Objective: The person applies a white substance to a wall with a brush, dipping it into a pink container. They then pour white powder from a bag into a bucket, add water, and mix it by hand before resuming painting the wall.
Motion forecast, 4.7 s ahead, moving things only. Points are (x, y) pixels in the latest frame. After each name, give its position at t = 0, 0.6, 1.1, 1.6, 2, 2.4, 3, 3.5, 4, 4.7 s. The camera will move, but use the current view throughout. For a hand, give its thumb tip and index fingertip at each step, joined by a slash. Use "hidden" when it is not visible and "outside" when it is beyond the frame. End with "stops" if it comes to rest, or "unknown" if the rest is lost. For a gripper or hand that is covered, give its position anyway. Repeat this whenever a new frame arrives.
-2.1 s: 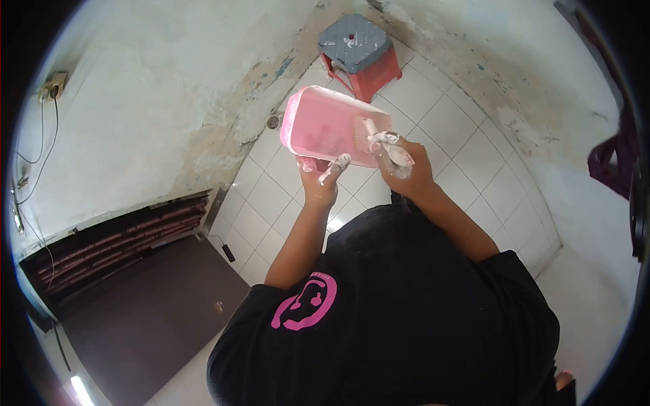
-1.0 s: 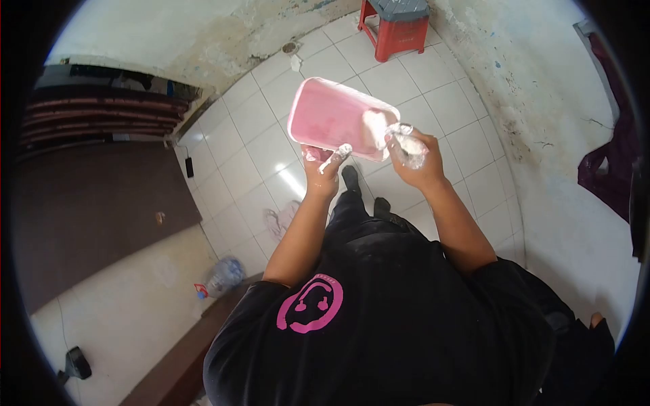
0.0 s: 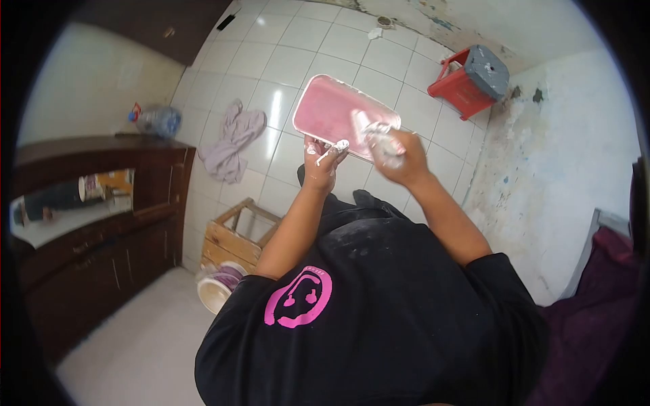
pink plastic container: (343, 116) (274, 242) (228, 285) (210, 284) (200, 292) stops
paint brush: (376, 134) (320, 213) (261, 258) (245, 257) (241, 258) (228, 268) stops
plastic bag of white powder: hidden (220, 300) (220, 300) (220, 300) (215, 300) (220, 297) (211, 313) (210, 311) (184, 319) (237, 295)
left hand: (342, 145)/(323, 122) (282, 232)/(288, 222) (249, 272)/(257, 267) (248, 285)/(251, 282) (220, 300)/(218, 299) (230, 297)/(229, 296) (211, 324)/(212, 320) (181, 349)/(174, 345) (211, 335)/(193, 318) (231, 294)/(235, 284)
right hand: (373, 142)/(372, 134) (322, 216)/(318, 206) (257, 260)/(259, 251) (242, 255)/(244, 252) (233, 253)/(240, 240) (214, 276)/(209, 272) (223, 319)/(221, 315) (216, 315)/(214, 313) (181, 335)/(175, 331) (206, 279)/(206, 271)

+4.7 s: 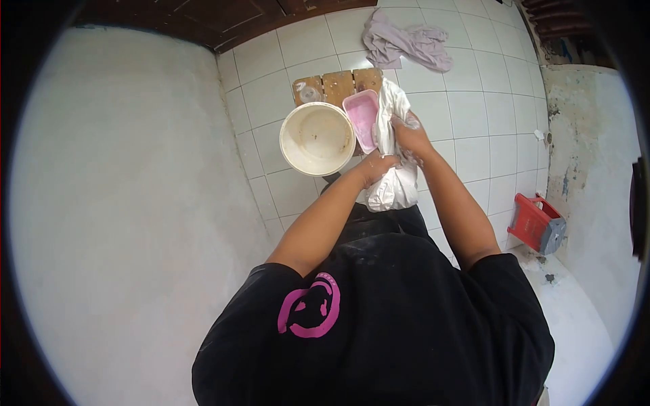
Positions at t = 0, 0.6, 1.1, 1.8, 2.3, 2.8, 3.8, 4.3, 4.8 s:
plastic bag of white powder: (393, 167) (395, 181) (392, 180) (389, 181) (387, 181) (386, 181) (383, 185) stops
left hand: (400, 163)/(404, 157) (401, 169)/(405, 172) (401, 162)/(401, 166) (394, 168)/(399, 171) (394, 164)/(400, 168) (391, 159)/(398, 164) (392, 167)/(394, 174) (391, 167)/(393, 173) (391, 171)/(389, 180)
right hand: (389, 115)/(387, 106) (388, 127)/(391, 128) (371, 141)/(382, 130) (371, 135)/(376, 129) (370, 146)/(378, 130) (369, 135)/(378, 128) (370, 118)/(374, 122) (377, 113)/(379, 120) (364, 118)/(370, 120)

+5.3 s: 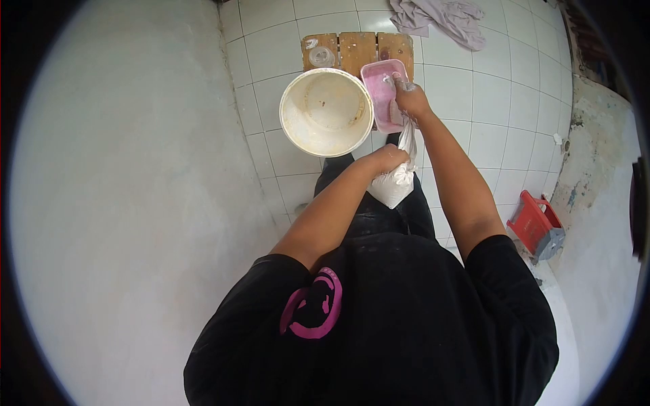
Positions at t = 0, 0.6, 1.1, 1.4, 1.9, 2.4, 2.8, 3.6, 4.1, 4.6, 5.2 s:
right hand: (392, 73)/(397, 93) (390, 74)/(398, 91) (388, 74)/(395, 87) (388, 73)/(396, 88) (397, 72)/(397, 89) (390, 89)/(392, 92) (395, 80)/(395, 90) (400, 68)/(401, 86) (402, 73)/(399, 86) (399, 71)/(403, 84) (386, 53)/(400, 80)

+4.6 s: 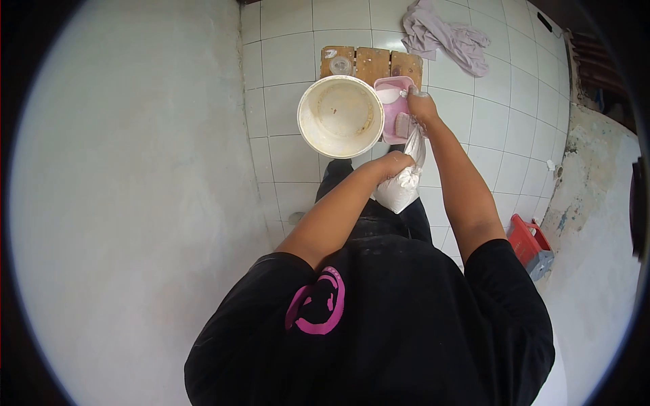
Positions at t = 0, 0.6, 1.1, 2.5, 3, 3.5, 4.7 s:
plastic bag of white powder: (401, 184) (402, 186) (400, 185) (407, 180) (406, 179) (381, 183) (326, 123)
left hand: (415, 168)/(415, 174) (418, 168)/(416, 172) (418, 167)/(418, 170) (419, 161)/(416, 165) (418, 161)/(413, 165) (394, 170)/(389, 152) (342, 132)/(327, 109)
right hand: (411, 87)/(412, 100) (405, 67)/(414, 93) (401, 70)/(412, 79) (393, 87)/(398, 98) (393, 87)/(399, 97) (411, 70)/(414, 92) (343, 110)/(347, 107)

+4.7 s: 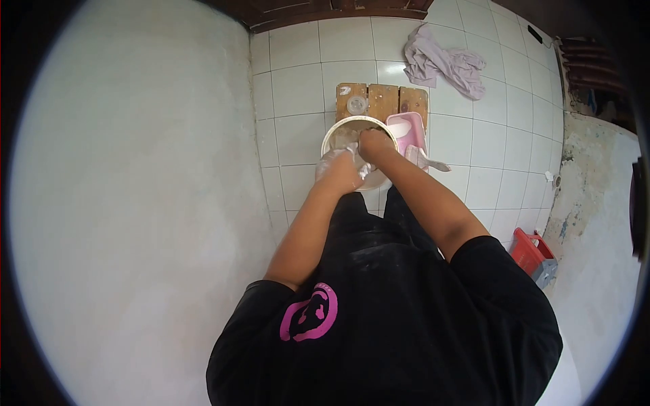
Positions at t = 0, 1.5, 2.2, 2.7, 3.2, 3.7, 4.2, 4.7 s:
plastic bag of white powder: (348, 160) (364, 150) stops
small clear plastic bottle: (356, 106) (395, 87) (445, 136) (442, 147) (441, 145) (439, 145) (440, 142) (436, 140)
left hand: (366, 171)/(351, 149) (372, 69)/(372, 72) (420, 145)/(421, 134) (421, 159)/(423, 151) (422, 159)/(421, 150) (425, 153)/(426, 148) stops
right hand: (361, 147)/(364, 143) (393, 99)/(396, 78) (442, 149)/(447, 135) (444, 162)/(449, 148) (445, 160)/(445, 146) (445, 159)/(445, 145) (444, 158)/(445, 143) (442, 154)/(444, 140)

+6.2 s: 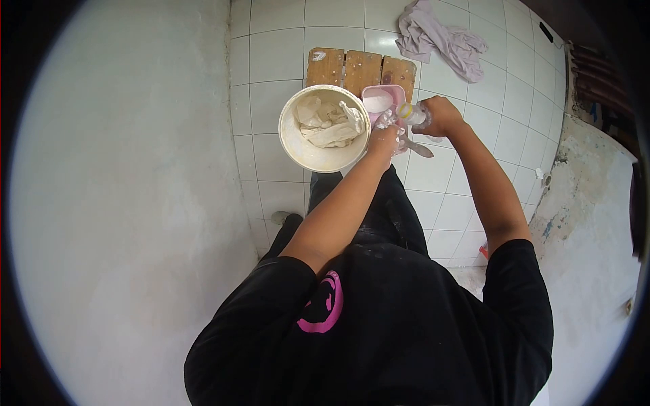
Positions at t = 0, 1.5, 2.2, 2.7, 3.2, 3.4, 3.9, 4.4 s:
pink plastic container: (385, 112) (386, 117) (387, 117) (388, 121) (418, 135) (443, 155) (512, 210) (528, 238)
paint brush: (410, 145) (410, 145) (410, 143) (417, 141) (452, 151) (484, 169) (554, 246) (545, 284)
small clear plastic bottle: (414, 115) (363, 68) stops
left hand: (399, 130)/(396, 117) (391, 140)/(382, 141) (398, 152)/(394, 151) (387, 155)/(382, 151) (396, 155)/(389, 148) (410, 145)/(404, 135) (493, 174)/(492, 165) (513, 212)/(517, 201)
right hand: (416, 134)/(423, 117) (365, 83)/(371, 64) (406, 167)/(418, 146) (408, 139)/(415, 138) (442, 149)/(450, 146) (473, 165)/(479, 159) (538, 234)/(542, 225) (532, 269)/(537, 265)

